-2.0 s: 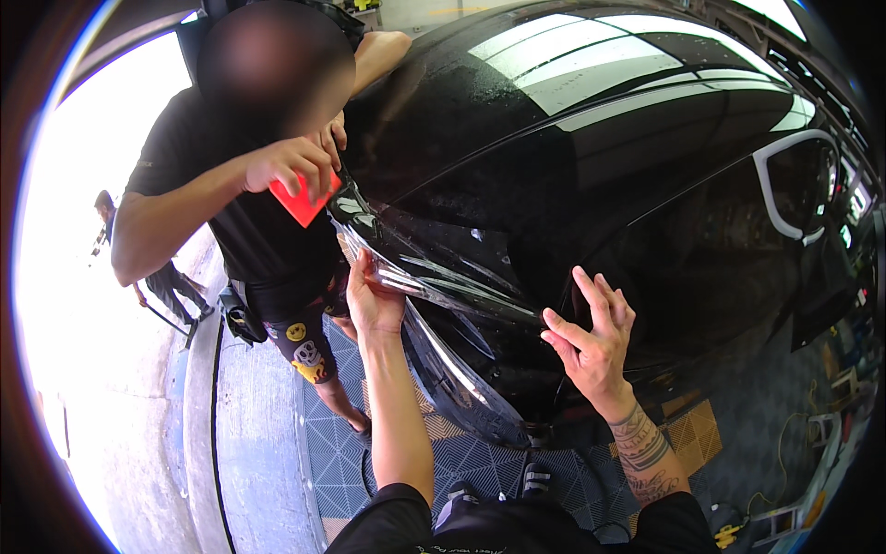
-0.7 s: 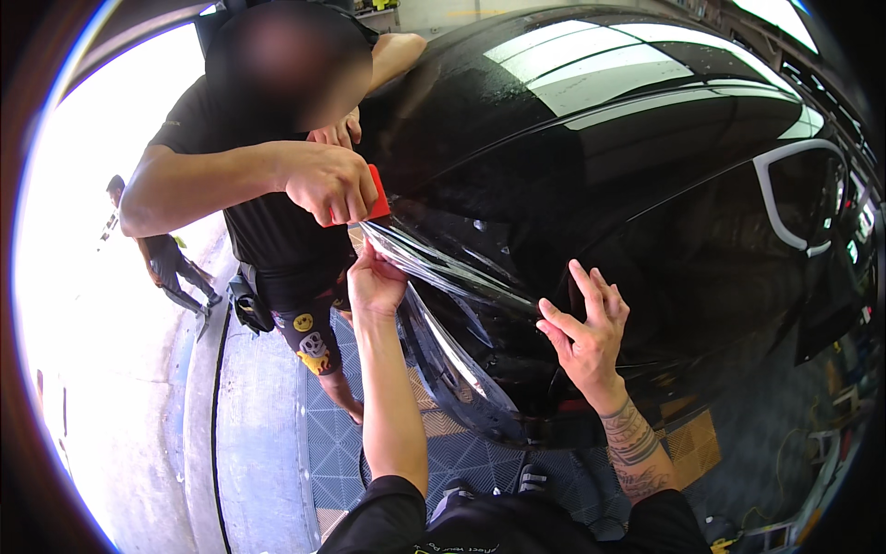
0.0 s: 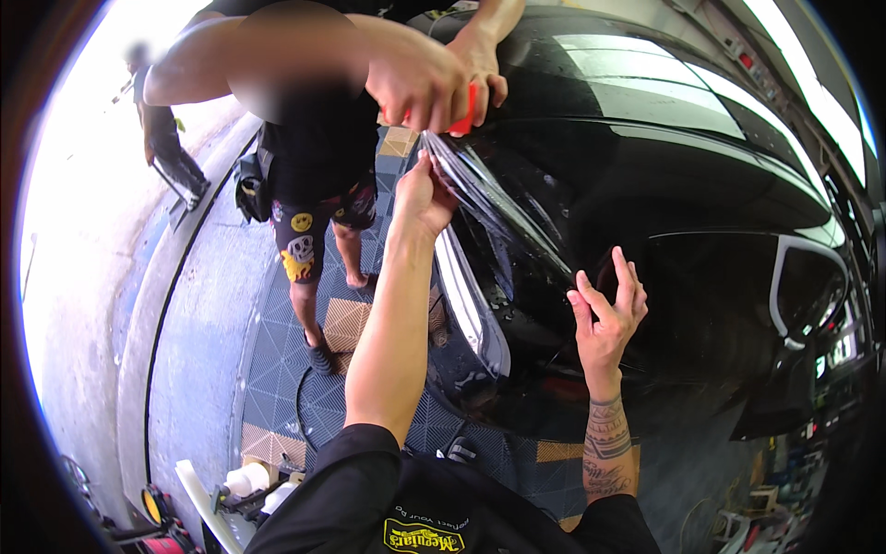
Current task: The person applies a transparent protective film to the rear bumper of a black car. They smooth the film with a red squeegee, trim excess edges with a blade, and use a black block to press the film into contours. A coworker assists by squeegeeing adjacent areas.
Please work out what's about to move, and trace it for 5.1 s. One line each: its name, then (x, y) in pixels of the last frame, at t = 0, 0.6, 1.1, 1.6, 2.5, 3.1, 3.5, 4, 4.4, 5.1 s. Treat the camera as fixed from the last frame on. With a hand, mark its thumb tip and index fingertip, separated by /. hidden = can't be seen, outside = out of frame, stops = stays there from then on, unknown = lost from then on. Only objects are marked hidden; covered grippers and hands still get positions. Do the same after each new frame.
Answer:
transparent protective film: (491, 208) (495, 196) (500, 186) (494, 172) (521, 188) (540, 196) (539, 191) (536, 179) (534, 180) (518, 197)
left hand: (421, 150)/(437, 147) (426, 156)/(438, 169) (448, 133)/(455, 140) (423, 123)/(436, 139) (429, 132)/(442, 151) (467, 146)/(456, 144) (456, 130)/(471, 148) (463, 131)/(473, 150) (462, 137)/(472, 151) (446, 131)/(459, 155)
right hand: (570, 293)/(577, 275) (577, 289)/(582, 272) (590, 289)/(595, 270) (592, 292)/(600, 276) (596, 293)/(601, 275) (598, 289)/(604, 272) (610, 286)/(613, 268) (610, 286)/(614, 270) (605, 289)/(610, 271) (589, 294)/(595, 277)

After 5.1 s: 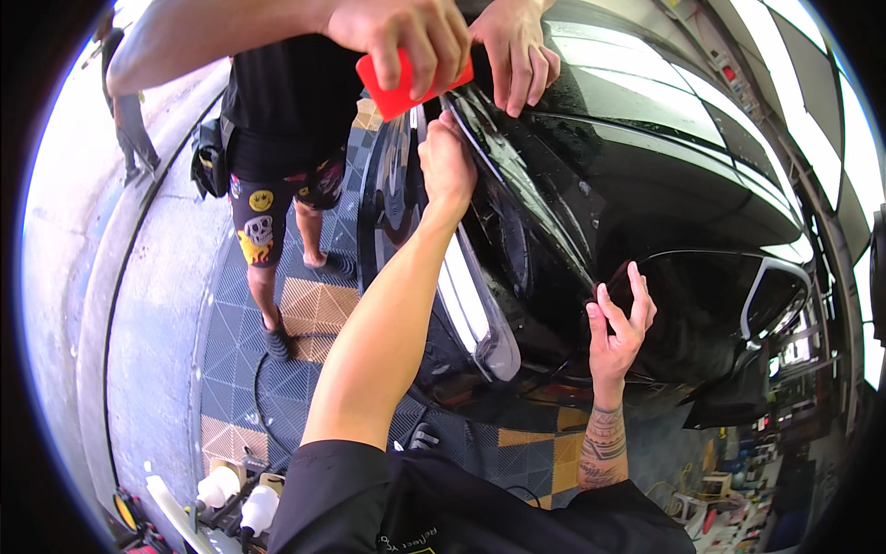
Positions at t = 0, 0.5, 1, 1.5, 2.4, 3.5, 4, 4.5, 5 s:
transparent protective film: (519, 194) (515, 208) (509, 205) (501, 201) (517, 196) (494, 138) (500, 153) (498, 157) (502, 166)
left hand: (447, 110)/(455, 139) (451, 113)/(441, 125) (442, 112)/(447, 121) (437, 112)/(442, 133) (451, 124)/(448, 124) (438, 95)/(448, 96) (439, 97)/(447, 95) (435, 96)/(446, 99) (440, 99)/(438, 106)
right hand: (590, 306)/(597, 288) (584, 305)/(593, 288) (583, 304)/(592, 289) (582, 306)/(592, 288) (541, 245)/(546, 231) (480, 80)/(491, 58) (459, 84)/(483, 46) (450, 89)/(483, 47) (450, 96)/(479, 54)

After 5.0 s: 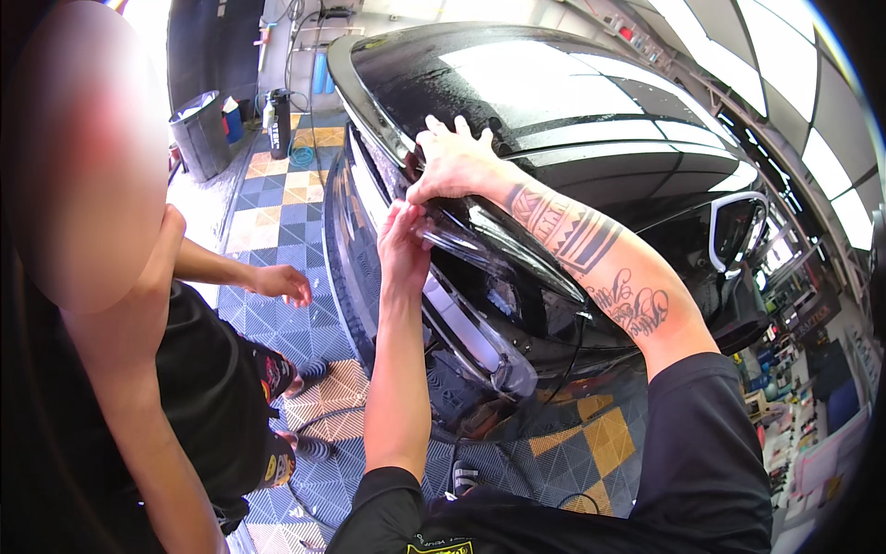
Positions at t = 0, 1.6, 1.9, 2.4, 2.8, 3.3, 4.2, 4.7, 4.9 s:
transparent protective film: (485, 252) (470, 257) (473, 264) (501, 270) (482, 266) (513, 269) (506, 261) (500, 225) (501, 225)
left hand: (407, 204)/(407, 211) (396, 206)/(399, 213) (397, 209)/(401, 209) (452, 265)/(438, 260) (394, 192)/(415, 196) (416, 193)/(434, 192) (434, 232)/(430, 227) (434, 192)/(436, 206) (436, 192)/(438, 204)
right hand: (417, 200)/(426, 141) (634, 314)/(638, 304) (624, 318)/(632, 304) (626, 319)/(633, 305) (627, 319)/(634, 304) (630, 315)/(636, 300) (628, 312)/(633, 301) outside outside

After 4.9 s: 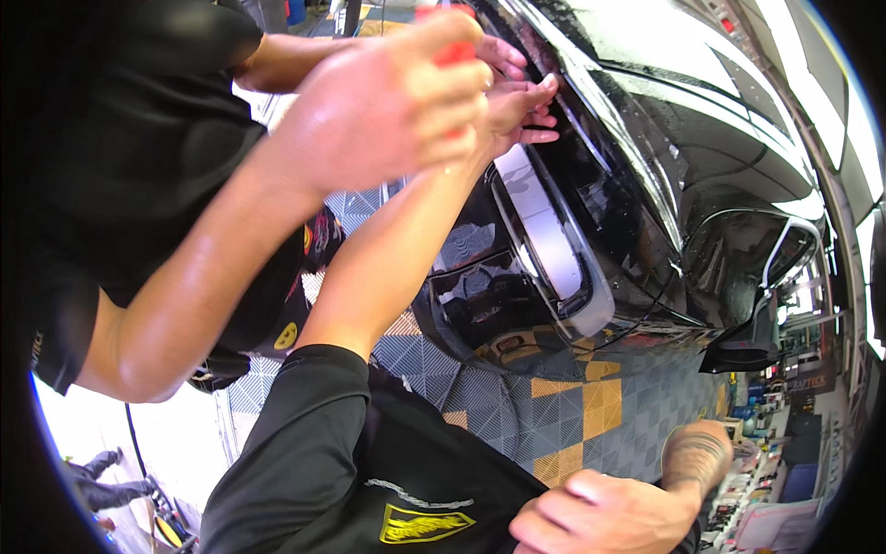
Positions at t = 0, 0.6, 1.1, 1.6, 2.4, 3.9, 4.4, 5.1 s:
transparent protective film: (609, 138) (610, 127) (588, 125) (593, 106) (605, 118) (576, 76) (588, 81) (594, 98)
slim metal utility knife: hidden (639, 287) (600, 72) (611, 57) (604, 50) (614, 96) (626, 97) (630, 111)
left hand: (551, 83)/(548, 96) (571, 84)/(566, 116) (568, 80)/(561, 115) (571, 87)/(565, 119) (588, 98)/(587, 135) (530, 50)/(534, 52) (528, 51)/(532, 55) (536, 83)/(539, 79)
right hand: (537, 550)/(548, 531) (606, 322)/(608, 309) (570, 81)/(598, 51) (584, 70)/(600, 65) (573, 70)/(587, 54) (578, 110)/(635, 80) (583, 114)/(646, 84) (586, 120)/(649, 89)

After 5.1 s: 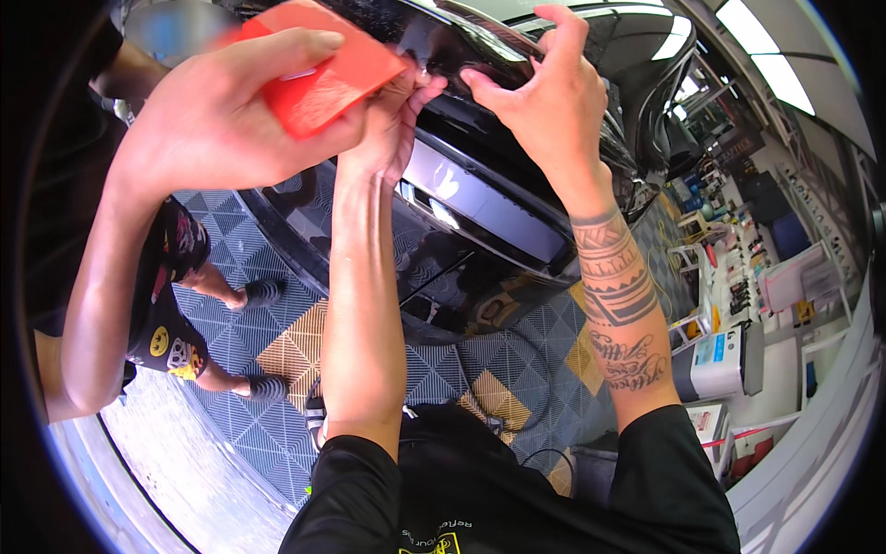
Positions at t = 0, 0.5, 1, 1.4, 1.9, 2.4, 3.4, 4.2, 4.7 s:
transparent protective film: (478, 48) (463, 34) (455, 32) (458, 28) (448, 30) (452, 18) (441, 26) (452, 27) (456, 25)
slim metal utility knife: (523, 46) (506, 30) hidden hidden hidden (496, 12) (491, 22) (492, 20) (498, 20)
left hand: (403, 63)/(402, 56) (396, 45)/(401, 44) (390, 41)/(403, 44) (389, 41)/(395, 40) (404, 35)/(410, 34) (397, 34)/(397, 27) (391, 47)/(393, 41) (427, 52)/(416, 48) (426, 50)/(401, 36)
right hand: (475, 75)/(537, 14) (464, 56)/outside (456, 51)/outside (457, 45)/outside (456, 45)/outside (450, 39)/outside (456, 44)/outside (441, 50)/outside (449, 52)/outside

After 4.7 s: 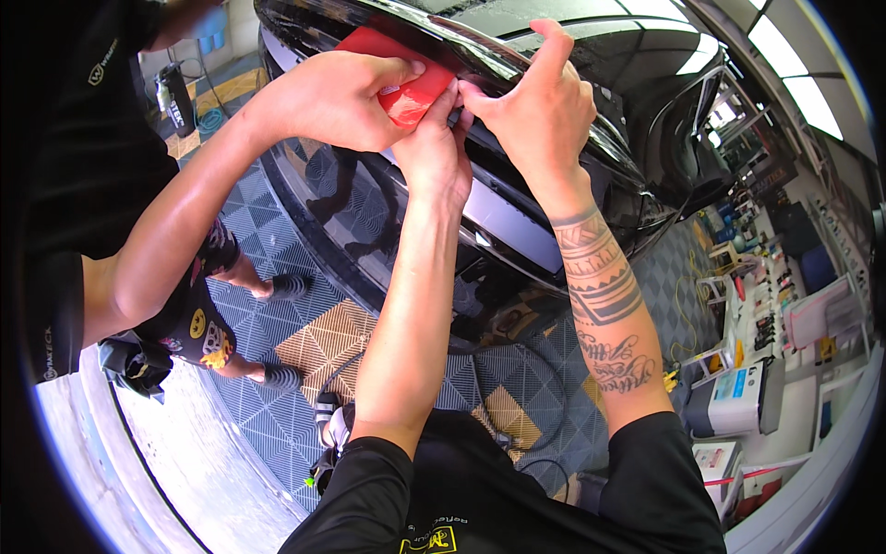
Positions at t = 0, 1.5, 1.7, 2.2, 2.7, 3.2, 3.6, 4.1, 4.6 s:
transparent protective film: (478, 58) (521, 80) (510, 85) (473, 87) (477, 88) (479, 87) (475, 90) (457, 92) (460, 98)
slim metal utility knife: (512, 55) (619, 105) (580, 121) (529, 95) (510, 127) (507, 128) (514, 125) (514, 129) (519, 136)
left hand: (450, 82)/(430, 67) (460, 64)/(461, 72) (461, 71)/(462, 79) (431, 75)/(432, 77) (435, 68)/(436, 75) (431, 65)/(432, 72) (431, 71)/(432, 74) (409, 69)/(404, 69) (424, 70)/(423, 74)
right hand: (470, 84)/(540, 25) (604, 141)/(597, 127) (573, 165)/(569, 142) (490, 100)/(507, 81) (470, 116)/(467, 109) (472, 100)/(472, 103) (472, 110)/(469, 126) (472, 115)/(470, 128) (480, 119)/(476, 136)

